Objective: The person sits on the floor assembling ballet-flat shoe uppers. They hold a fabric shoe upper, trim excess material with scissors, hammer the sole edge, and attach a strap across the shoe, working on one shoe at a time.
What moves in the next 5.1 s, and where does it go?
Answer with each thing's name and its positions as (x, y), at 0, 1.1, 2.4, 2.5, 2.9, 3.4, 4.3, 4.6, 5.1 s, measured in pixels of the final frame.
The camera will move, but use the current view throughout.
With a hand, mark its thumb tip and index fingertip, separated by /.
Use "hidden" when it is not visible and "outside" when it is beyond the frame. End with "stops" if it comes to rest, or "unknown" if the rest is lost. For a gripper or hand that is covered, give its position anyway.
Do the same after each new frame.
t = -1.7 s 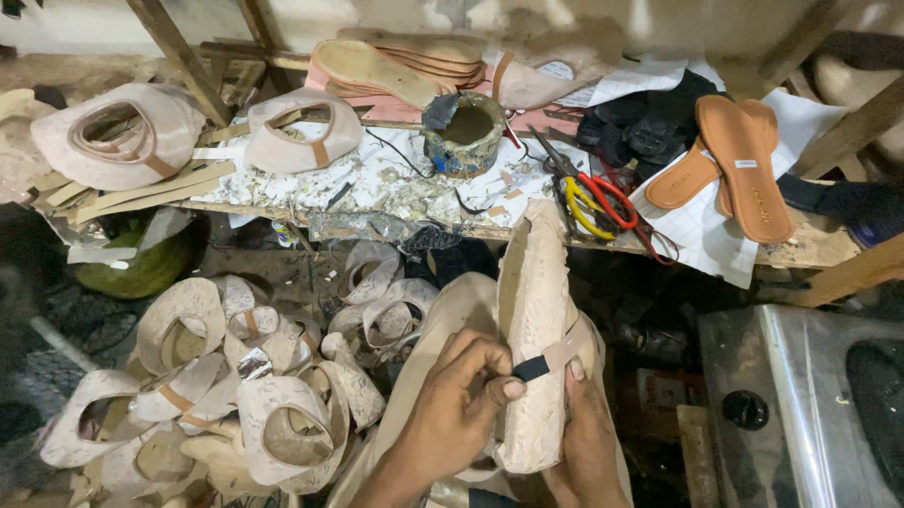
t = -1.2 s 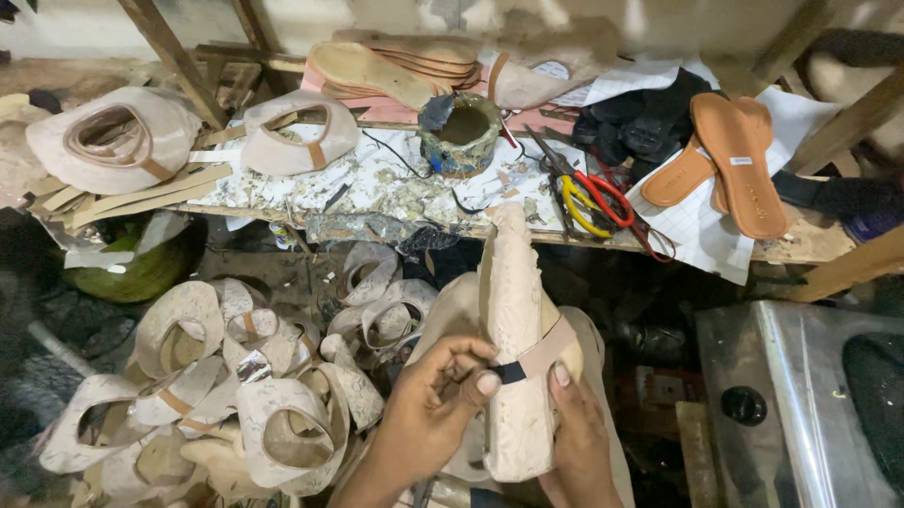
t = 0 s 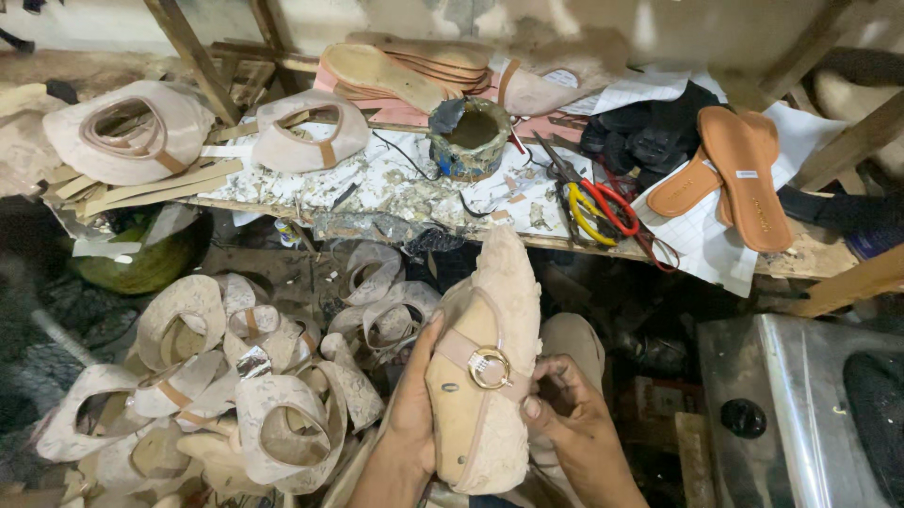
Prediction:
beige lace shoe on a last: (484, 360) (471, 361) (477, 351) (480, 348) (520, 383) (496, 330) (539, 321) (520, 295) (494, 323)
pink strap with gold buckle and black tab: (489, 368) (480, 403) (498, 359) (501, 355) (514, 385) (489, 346) (549, 337) (506, 310) (500, 351)
left hand: (437, 317)/(504, 322) (510, 330)/(485, 273) (468, 381)/(478, 320) (471, 380)/(483, 321) (482, 402)/(511, 350) (460, 359)/(460, 310) (491, 353)/(482, 312) (490, 343)/(463, 282) (455, 367)/(449, 306)
right hand: (517, 395)/(524, 373) (496, 415)/(494, 405) (528, 356)/(507, 328) (522, 348)/(507, 323) (530, 316)/(527, 303) (579, 302)/(588, 279) (585, 331)/(590, 333) (532, 345)/(555, 316) (514, 362)/(501, 369)

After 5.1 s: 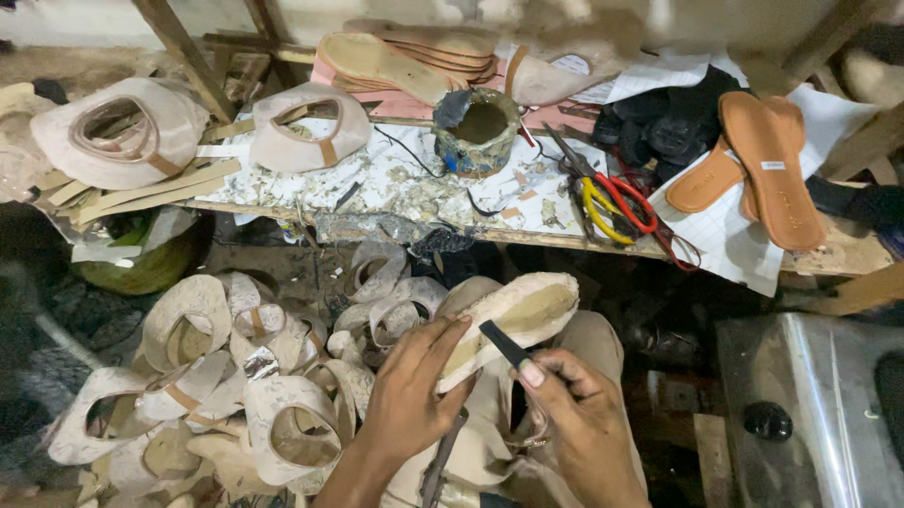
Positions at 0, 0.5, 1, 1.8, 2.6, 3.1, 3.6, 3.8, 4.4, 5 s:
beige lace shoe on a last: (508, 327) (584, 358) (561, 358) stops
pink strap with gold buckle and black tab: (517, 360) (729, 369) (578, 382) (422, 195) (440, 220) (454, 151) (439, 158) (440, 171) (393, 258) (385, 229)
left hand: (470, 378)/(463, 316) (533, 407)/(538, 340) (568, 368)/(573, 322) (424, 191)/(428, 180) (447, 153)/(456, 139) (455, 155)/(455, 152) (442, 166)/(432, 172) (432, 176)/(427, 166) (338, 136)/(321, 144) (369, 237)/(402, 241)
right hand: (532, 372)/(518, 378) (756, 322)/(725, 300) (574, 323)/(575, 311) (466, 152)/(481, 104) (511, 166)/(484, 111) (500, 166)/(478, 126) (507, 217)/(477, 164) (506, 230)/(464, 190) (431, 280)/(447, 193) (425, 265)/(451, 192)

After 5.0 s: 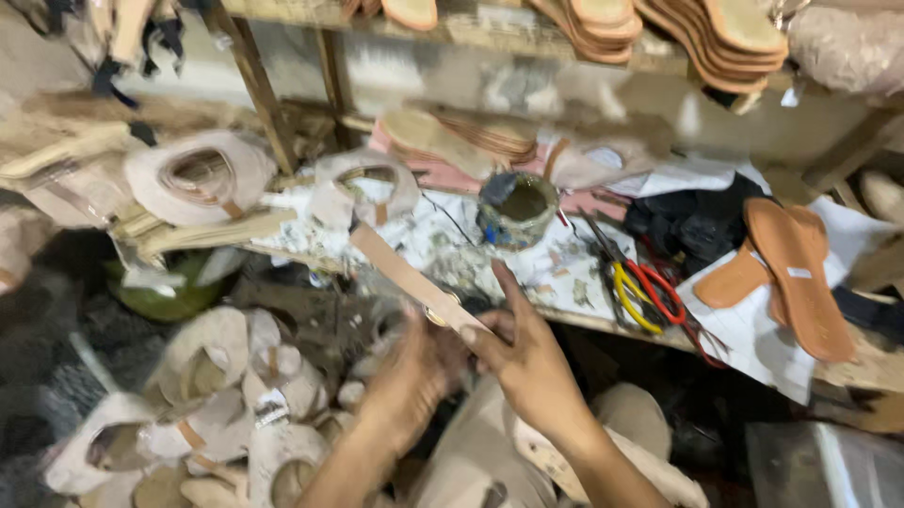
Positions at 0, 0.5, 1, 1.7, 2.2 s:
pink strap with gold buckle and black tab: (428, 296) (374, 288) (382, 325) (474, 334) (440, 227)
left hand: (412, 303)/(441, 308) (428, 303)/(427, 296) (436, 323)/(441, 315) (486, 387)/(471, 333) (354, 319)/(359, 301)
right hand: (467, 338)/(495, 270) (471, 373)/(465, 315) (505, 377)/(480, 322) (492, 352)/(542, 283) (463, 269)/(471, 235)

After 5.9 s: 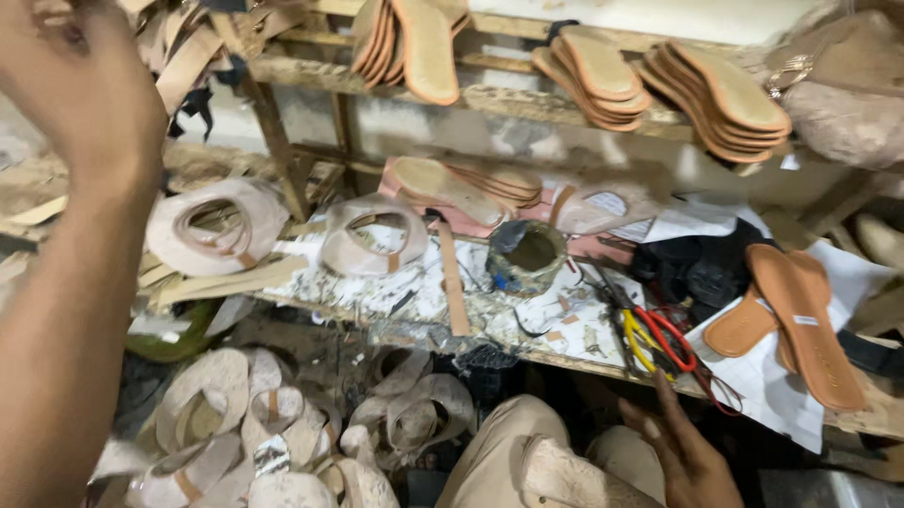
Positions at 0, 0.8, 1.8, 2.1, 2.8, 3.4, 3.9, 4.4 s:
pink strap with gold buckle and black tab: hidden (449, 322) (526, 366) (565, 375) (660, 389) (641, 425) (518, 396) (523, 438)
scissors with red and yellow handles: (644, 326) (644, 326) (630, 333) (637, 331) (664, 459) (637, 478) (620, 482) (600, 413)
right hand: (650, 430)/(660, 385) (554, 457)/(557, 392) (655, 347)/(665, 331) (653, 360)/(665, 337) (656, 503)/(644, 473) outside/(626, 490) outside/(583, 486) (570, 470)/(568, 435)

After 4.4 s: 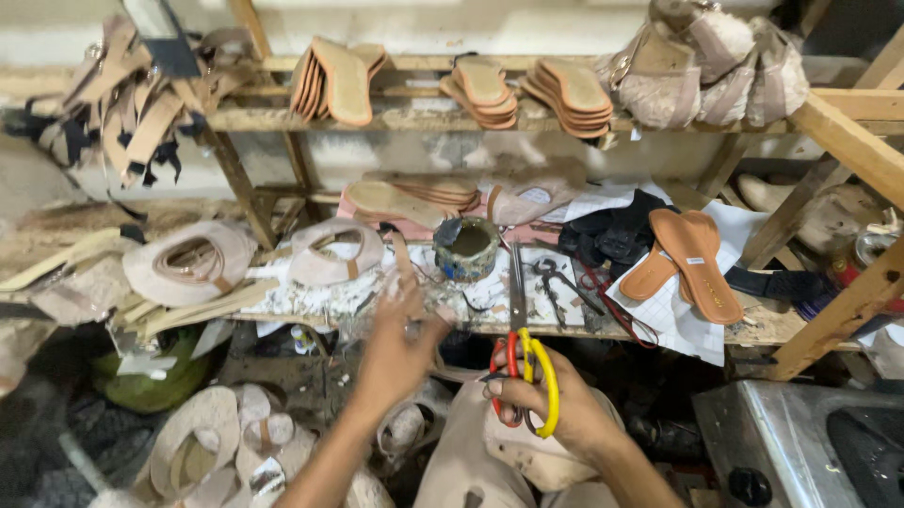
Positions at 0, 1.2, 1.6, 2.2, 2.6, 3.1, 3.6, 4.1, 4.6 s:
beige lace shoe on a last: (544, 444) (544, 444) (544, 444) (544, 444) (544, 444) (544, 444) (570, 440) (530, 396) (488, 404)
pink strap with gold buckle and black tab: (459, 373) (493, 299) (549, 316) (496, 285) (449, 336) (541, 350) outside (660, 423) (534, 385)
scissors with red and yellow handles: (520, 346) (539, 363) (576, 372) (572, 322) (570, 280) (577, 290) stops
left hand: (440, 315)/(427, 280) (497, 304)/(500, 298) (545, 322)/(543, 313) (502, 296)/(505, 277) (458, 291)/(457, 283) (434, 304)/(431, 290) (589, 495)/(596, 433) (521, 367)/(521, 367) (472, 376)/(466, 367)
right hand: (495, 388)/(497, 367) (535, 410)/(540, 359) (573, 412)/(568, 371) (573, 350)/(591, 332) (534, 315)/(548, 287) (549, 323)/(541, 309) outside (683, 413)/(674, 388) (536, 377)/(524, 359)

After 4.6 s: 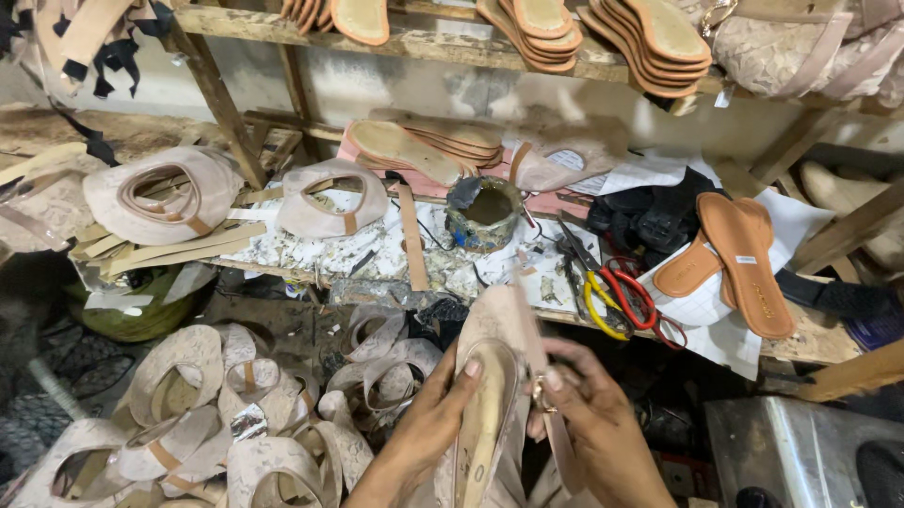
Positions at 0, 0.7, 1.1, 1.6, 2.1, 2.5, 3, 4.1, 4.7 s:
beige lace shoe on a last: (487, 399) (490, 381) (478, 395) (470, 400) (497, 399) (521, 377) (596, 387) (596, 409) (600, 408)
pink strap with gold buckle and black tab: (544, 388) (481, 390) (473, 405) (470, 398) (489, 404) (510, 395) (593, 397) (603, 412) (604, 430)
left hand: (472, 367)/(466, 349) (457, 373)/(451, 321) (433, 386)/(452, 367) (427, 386)/(475, 390) (455, 400)/(507, 385) (472, 385)/(481, 348) (540, 400)/(548, 389) (546, 406)/(550, 407) (545, 421)/(549, 420)
right hand: (547, 380)/(534, 355) (508, 414)/(516, 421) (507, 434)/(515, 438) (525, 437)/(523, 434) (541, 439)/(551, 418) (546, 442)/(549, 410) (597, 430)/(581, 396) (604, 452)/(562, 421) (611, 467)/(555, 432)

